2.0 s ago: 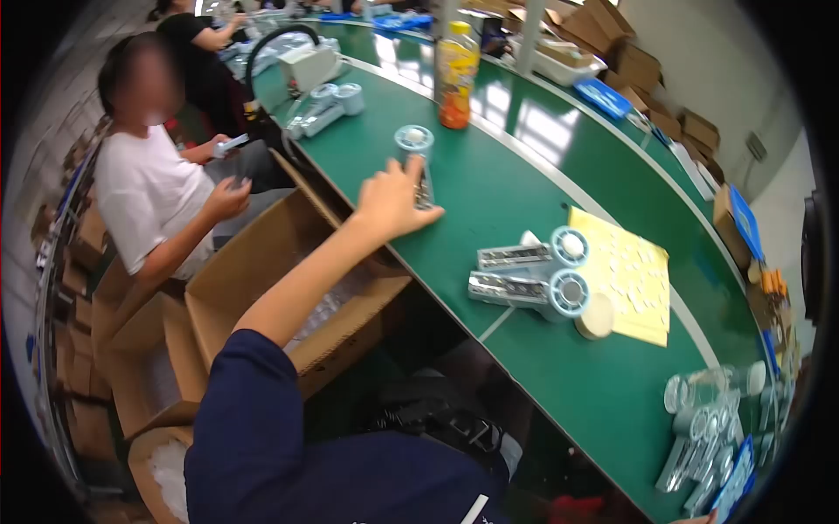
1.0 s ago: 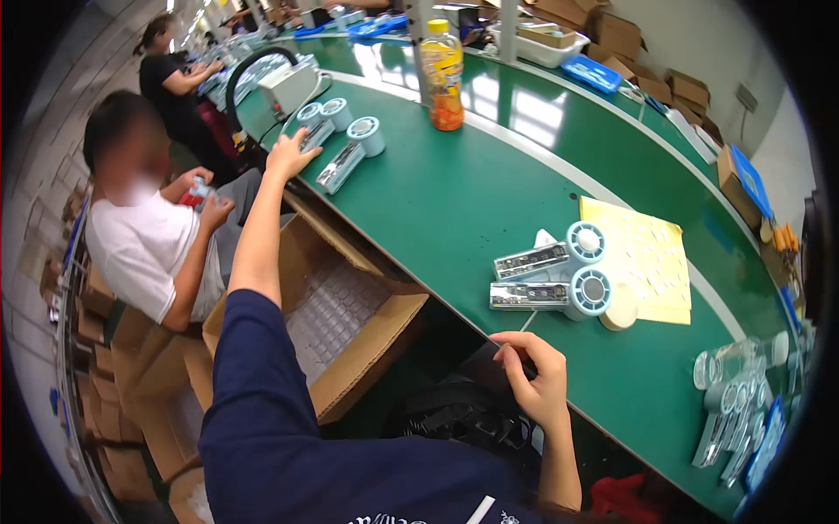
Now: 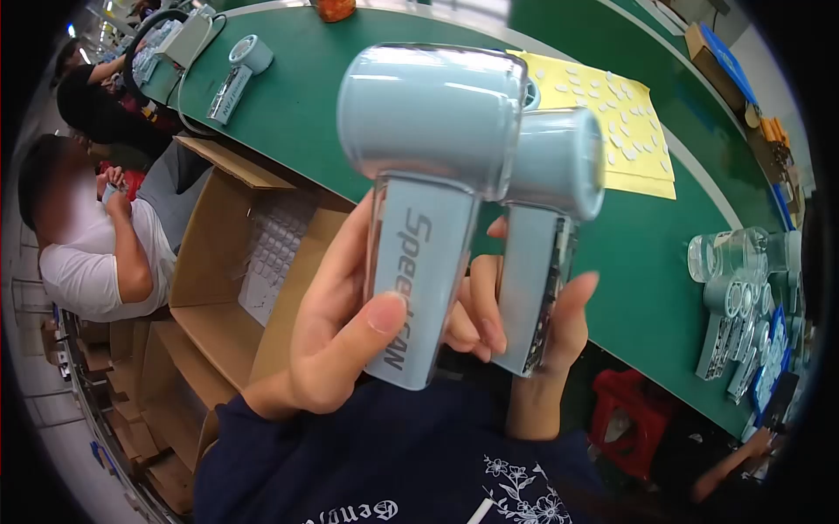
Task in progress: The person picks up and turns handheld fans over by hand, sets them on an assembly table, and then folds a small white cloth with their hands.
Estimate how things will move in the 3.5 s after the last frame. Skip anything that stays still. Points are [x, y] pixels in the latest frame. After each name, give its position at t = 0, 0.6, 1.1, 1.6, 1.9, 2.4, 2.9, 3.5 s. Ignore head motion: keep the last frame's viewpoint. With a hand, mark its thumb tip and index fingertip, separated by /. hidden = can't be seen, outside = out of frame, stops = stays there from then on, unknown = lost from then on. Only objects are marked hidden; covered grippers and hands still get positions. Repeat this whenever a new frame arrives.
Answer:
light blue handheld fan: [422, 196] [505, 242] [496, 329] [494, 347] [504, 370] [539, 228] [588, 231] [657, 301]
light blue handheld fan: [544, 223] [609, 289] [595, 337] [559, 358] [591, 386] [655, 310] [648, 274] [721, 308]
left hand: [393, 290]/[394, 182] [434, 283]/[471, 235] [489, 298]/[498, 278] [469, 341]/[481, 365] [544, 352]/[543, 292] [528, 214]/[555, 259] [553, 322]/[518, 184] [591, 421]/[632, 284]
right hand: [583, 279]/[499, 235] [623, 299]/[522, 260] [552, 332]/[564, 312] [524, 361]/[546, 384] [533, 347]/[585, 369] [632, 321]/[618, 273] [527, 293]/[630, 260] [628, 340]/[720, 317]

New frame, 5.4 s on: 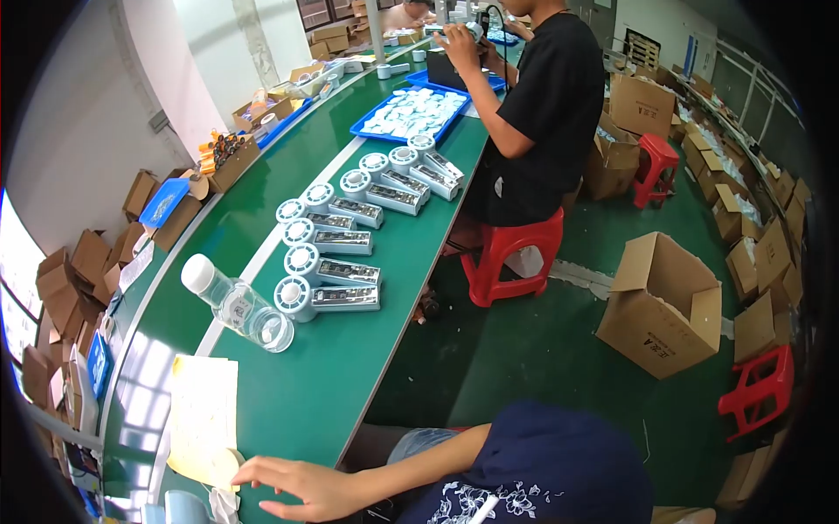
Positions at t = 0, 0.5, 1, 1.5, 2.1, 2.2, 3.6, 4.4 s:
light blue handheld fan: [186, 508] [258, 442] [278, 422] [281, 419] [319, 468] [322, 474] [272, 428] [273, 421]
light blue handheld fan: [153, 516] [244, 482] [254, 455] [261, 459] outside outside [257, 482] [267, 481]

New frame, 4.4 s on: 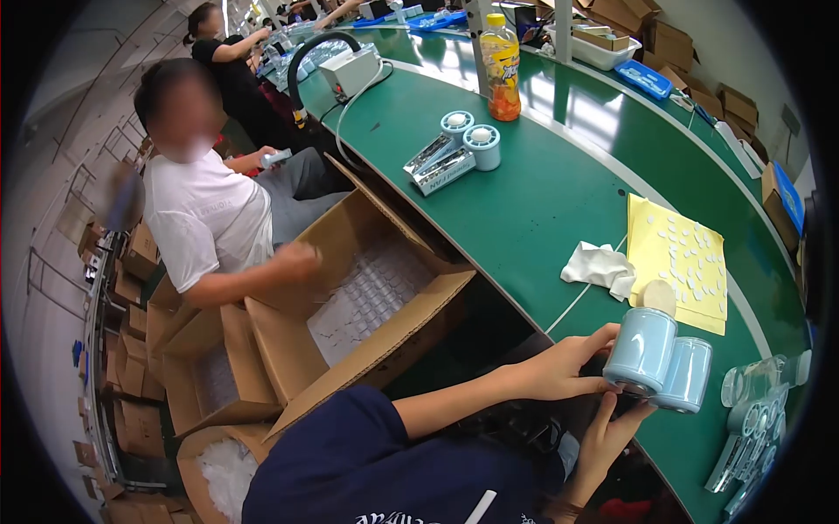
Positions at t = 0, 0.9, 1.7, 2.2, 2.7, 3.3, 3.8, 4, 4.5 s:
light blue handheld fan: [682, 375] [686, 378] [671, 311] [708, 341] [688, 342] [678, 367] [731, 447] hidden hidden
light blue handheld fan: [640, 354] [641, 357] [633, 366] [681, 385] [651, 356] [649, 386] [701, 470] hidden hidden
left hand: [607, 391]/[626, 334] [608, 390]/[626, 339] [598, 386]/[620, 330] outside/[637, 505] outside [670, 348]/[685, 330] [723, 394]/[729, 378] [720, 419]/[715, 422] [701, 439]/[693, 446]
right hand: [609, 394]/[657, 381] [618, 397]/[661, 397] [593, 363]/[644, 345] [651, 409]/[679, 393] [652, 392]/[671, 375] [645, 421]/[666, 395] [678, 479]/[707, 464] unknown

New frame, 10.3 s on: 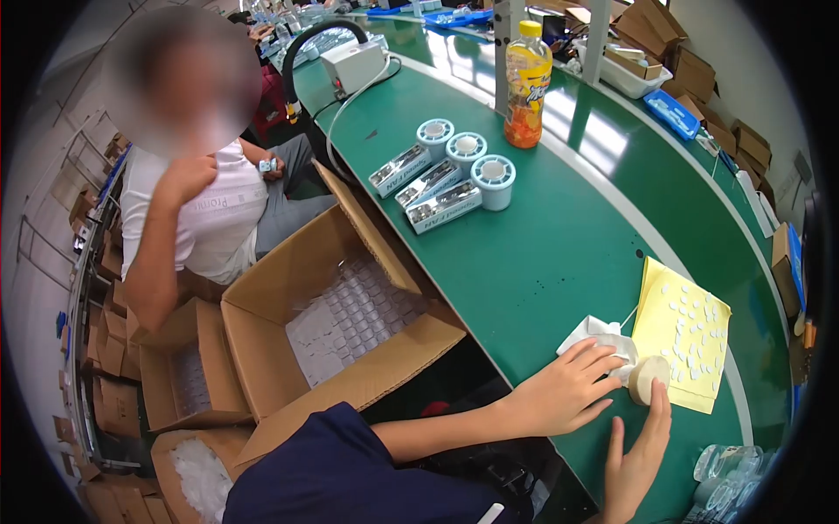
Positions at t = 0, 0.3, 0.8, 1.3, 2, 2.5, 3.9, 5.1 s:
small white cloth: [598, 343] [597, 344] [598, 345] [598, 341] [611, 336] [609, 352] [607, 390] [602, 395]
left hand: [605, 404]/[615, 382] [604, 402]/[615, 380] [604, 403]/[615, 383] [610, 402]/[617, 380] [605, 409]/[625, 389] [603, 415]/[614, 398] [610, 382]/[611, 389] [607, 399]/[608, 391]
right hand: [625, 426]/[656, 387] [657, 404]/[660, 387] [648, 417]/[658, 390] [638, 409]/[652, 390] [645, 425]/[654, 412] [635, 403]/[652, 382] [636, 430]/[656, 401] [571, 432]/[611, 398]

